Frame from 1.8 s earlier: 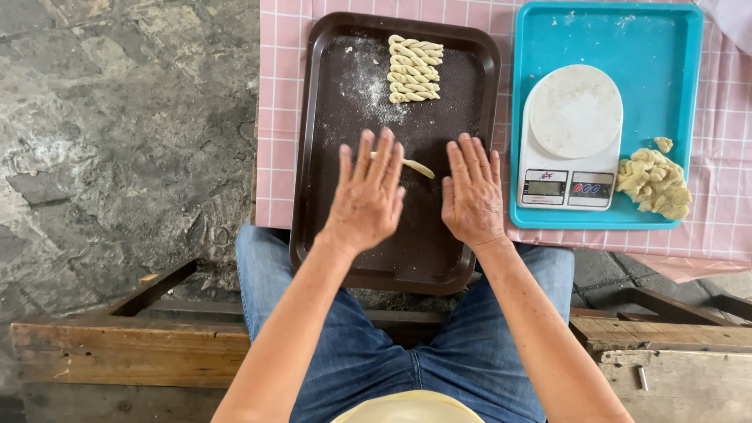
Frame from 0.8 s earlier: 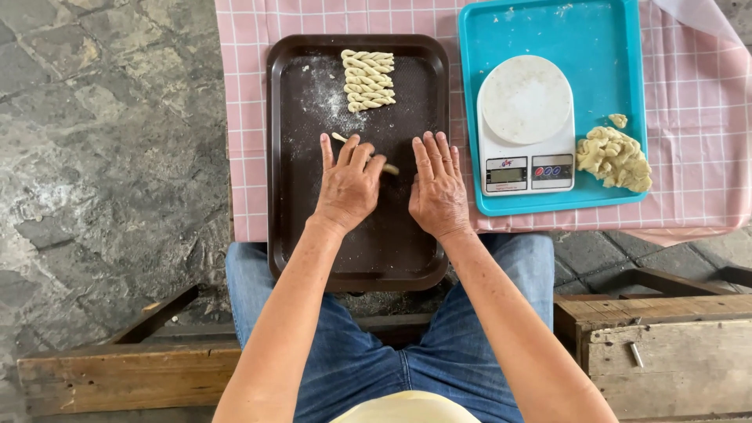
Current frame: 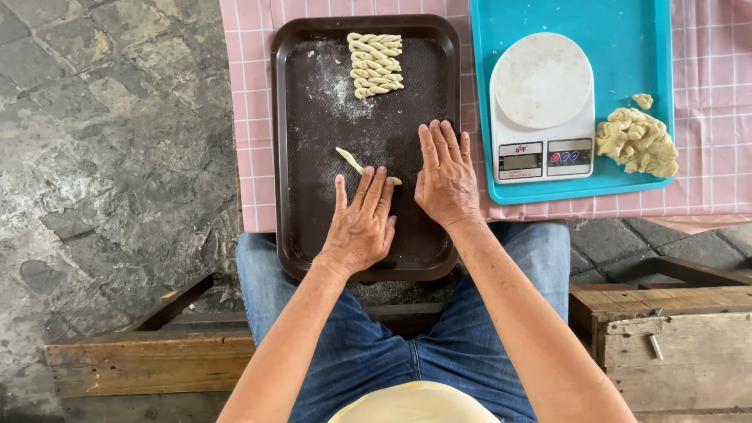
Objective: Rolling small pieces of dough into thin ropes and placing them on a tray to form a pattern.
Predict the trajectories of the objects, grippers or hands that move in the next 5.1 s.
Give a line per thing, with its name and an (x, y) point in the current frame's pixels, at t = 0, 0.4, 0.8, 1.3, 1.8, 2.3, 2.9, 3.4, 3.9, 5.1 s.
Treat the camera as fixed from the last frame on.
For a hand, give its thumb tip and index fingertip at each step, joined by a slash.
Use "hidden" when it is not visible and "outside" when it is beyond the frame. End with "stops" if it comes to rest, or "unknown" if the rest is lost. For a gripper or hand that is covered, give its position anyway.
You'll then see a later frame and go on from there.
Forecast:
thin dough rope: (367, 170) (368, 164) (374, 149) (377, 140) (359, 168) (361, 163) (355, 176) (352, 200) (347, 202) (348, 151)
left hand: (394, 218)/(392, 180) (403, 211)/(398, 168) (413, 196)/(408, 150) (419, 179)/(423, 134) (364, 173)/(363, 159) (400, 127)/(381, 82) (399, 161)/(382, 120) (395, 196)/(380, 151) (385, 246)/(366, 207) (339, 163)/(334, 142)
right hand: (429, 167)/(423, 125) (429, 168)/(424, 124) (430, 168)/(426, 122) (439, 164)/(438, 120) (424, 164)/(423, 140) (429, 165)/(428, 128) (429, 163)/(427, 126) (423, 168)/(417, 133) stops

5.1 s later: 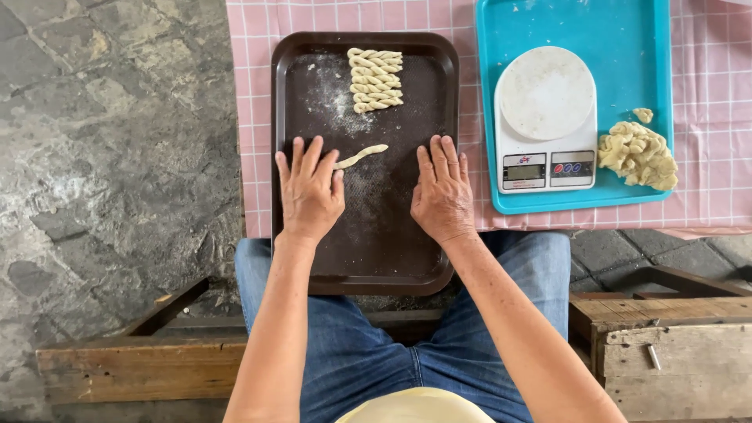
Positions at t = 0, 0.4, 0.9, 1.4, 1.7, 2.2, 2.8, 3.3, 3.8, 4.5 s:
thin dough rope: (351, 161) (360, 172) (355, 175) (355, 177) (354, 180) (354, 178) (362, 176) (365, 177) (370, 175) (364, 180)
left hand: (342, 173)/(338, 152) (351, 177)/(346, 171) (352, 179)/(347, 176) (353, 180)/(341, 179) (349, 181)/(338, 182) (354, 184)/(349, 170) (351, 180)/(344, 179) (351, 181)/(344, 178) (368, 182)/(365, 177) (358, 184)/(349, 181)
right hand: (422, 182)/(420, 148) (393, 192)/(379, 159) (367, 178)/(369, 172) (370, 178)/(369, 174) (371, 177)/(368, 175) (360, 197)/(360, 170) (381, 188)/(379, 165) (386, 176)/(386, 172) (376, 177)/(375, 175) (377, 177)/(375, 178)

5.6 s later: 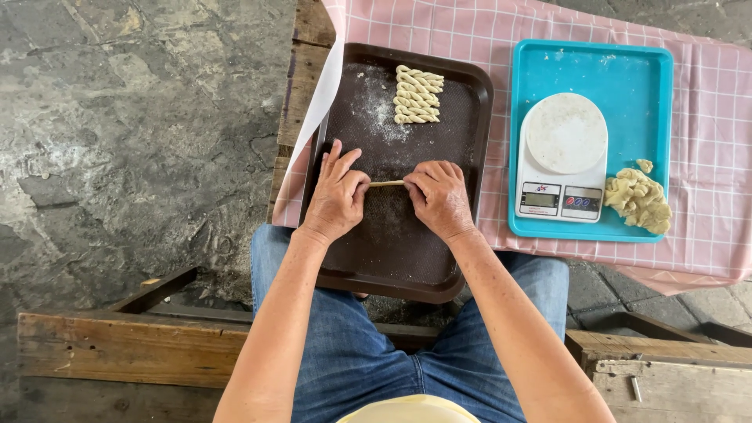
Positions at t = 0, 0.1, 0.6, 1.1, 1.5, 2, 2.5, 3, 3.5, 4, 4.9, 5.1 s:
thin dough rope: (388, 183) (388, 183) (389, 183) (402, 183) (408, 184) (412, 187) (415, 188) (418, 189) (423, 190) stops
left hand: (370, 185)/(364, 184) (371, 185)/(362, 185) (372, 187)/(369, 175) (400, 188)/(397, 184) (404, 189)/(402, 185) (406, 189)/(403, 185) (405, 189)/(404, 186) (410, 191)/(408, 185) (420, 190)/(418, 188) (423, 190)/(419, 188) (419, 195)/(416, 194) (419, 195)/(415, 194)
right hand: (406, 182)/(409, 183) (407, 182)/(409, 183) (404, 185)/(404, 186) (409, 188)/(407, 186) (416, 188)/(415, 187) (422, 190)/(422, 189) (431, 191)/(431, 190) (437, 194)/(437, 193) (441, 193)/(442, 194) (435, 193)/(436, 194) stops

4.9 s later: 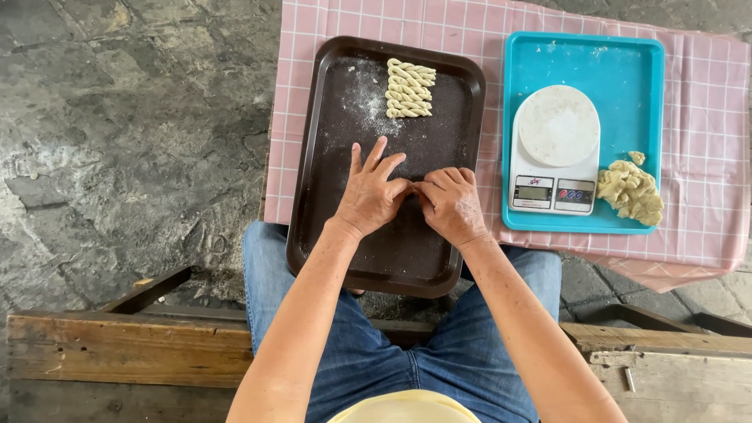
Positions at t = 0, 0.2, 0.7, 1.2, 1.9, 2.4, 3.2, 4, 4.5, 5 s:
thin dough rope: (414, 186) (415, 188) (416, 190) (411, 188) (388, 185) (380, 184) (368, 186) stops
left hand: (411, 189)/(407, 188) (410, 189)/(407, 188) (410, 189)/(408, 189) (401, 188)/(401, 181) (388, 185)/(385, 184) (376, 185)/(372, 185) (358, 184)/(354, 184) (346, 185)/(342, 184) (341, 188)/(334, 186) (338, 188)/(333, 187)
right hand: (418, 189)/(418, 190) (423, 188)/(424, 191) (433, 192)/(435, 192) (426, 194)/(429, 186) (397, 190)/(397, 186) (387, 188)/(386, 187) stops

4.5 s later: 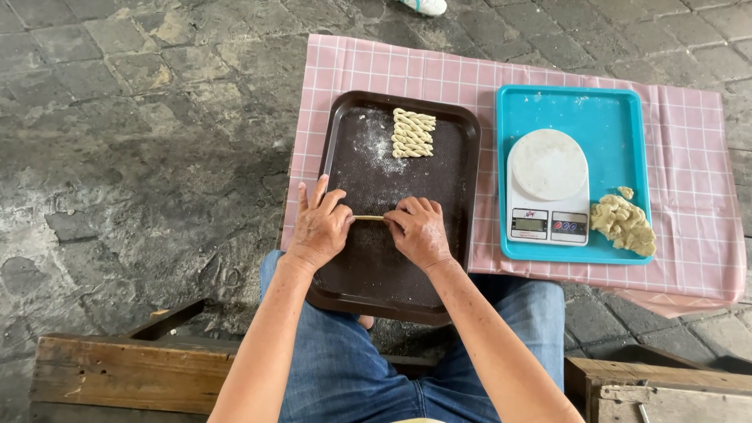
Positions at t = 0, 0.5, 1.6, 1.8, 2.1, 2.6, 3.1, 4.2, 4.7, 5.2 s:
thin dough rope: (370, 217) (371, 217) (398, 219) (396, 220) (397, 221) (393, 220) (395, 233) (394, 233) (395, 206) (399, 216)
left hand: (352, 219)/(345, 217) (349, 220)/(344, 218) (383, 175)/(378, 155) (397, 177)/(392, 157) (398, 189)/(390, 164) (395, 203)/(388, 169) (394, 216)/(387, 184) (394, 218)/(388, 183) (396, 178)/(390, 146) (396, 202)/(393, 169)
right hand: (389, 221)/(389, 220) (390, 221)/(389, 220) (435, 180)/(441, 155) (415, 180)/(424, 154) (403, 189)/(413, 163) (399, 201)/(413, 170) (398, 215)/(411, 183) (400, 218)/(409, 183) (403, 175)/(416, 142) (403, 197)/(416, 164)

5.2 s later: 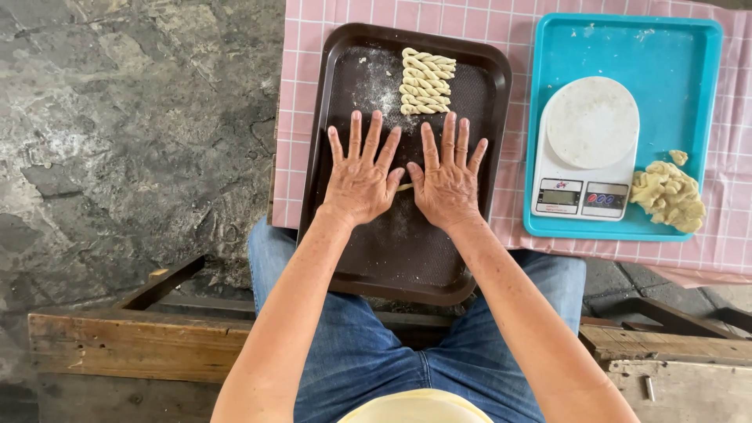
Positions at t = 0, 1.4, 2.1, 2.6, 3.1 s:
thin dough rope: (404, 187) (397, 209) (399, 207) (401, 190) (400, 184)
left hand: (401, 171)/(399, 130) (434, 198)/(420, 154) (441, 196)/(429, 148) (444, 164)/(429, 116) (443, 165)/(427, 118)
right hand: (410, 164)/(427, 123) (463, 203)/(470, 169) stops

